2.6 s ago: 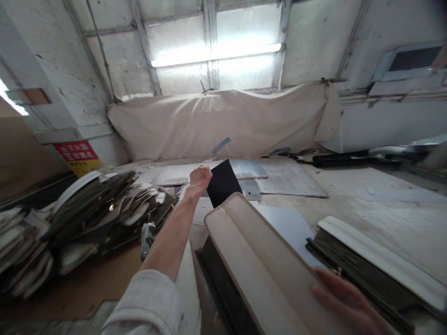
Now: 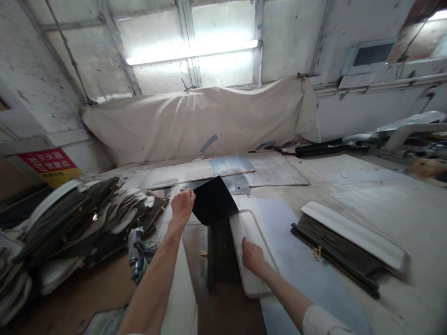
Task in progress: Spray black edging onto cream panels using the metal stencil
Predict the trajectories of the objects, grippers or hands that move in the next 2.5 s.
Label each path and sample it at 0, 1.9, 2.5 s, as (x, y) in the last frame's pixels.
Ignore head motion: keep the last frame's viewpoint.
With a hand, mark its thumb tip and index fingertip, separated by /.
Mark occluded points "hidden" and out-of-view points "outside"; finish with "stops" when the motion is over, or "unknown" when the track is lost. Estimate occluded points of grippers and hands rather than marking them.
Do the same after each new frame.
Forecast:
black stencil sheet: (213, 201) (221, 261) (222, 261)
left hand: (191, 191)/(192, 195) (220, 302)/(218, 306) (223, 305)/(220, 306)
right hand: (245, 254)/(243, 238) (244, 239)/(241, 239) (235, 243)/(237, 240)

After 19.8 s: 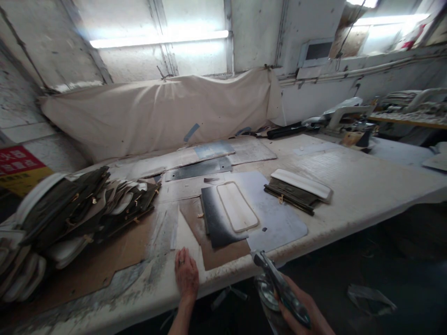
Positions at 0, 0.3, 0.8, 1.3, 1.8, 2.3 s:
metal spray gun with teal handle: (275, 287) (280, 287) (287, 288) (298, 281) (284, 283) (293, 274)
right hand: (276, 301)/(268, 286) (282, 300)/(272, 284) (290, 302)/(283, 283) (297, 291)/(291, 275) (285, 292)/(278, 283) (293, 282)/(289, 279)

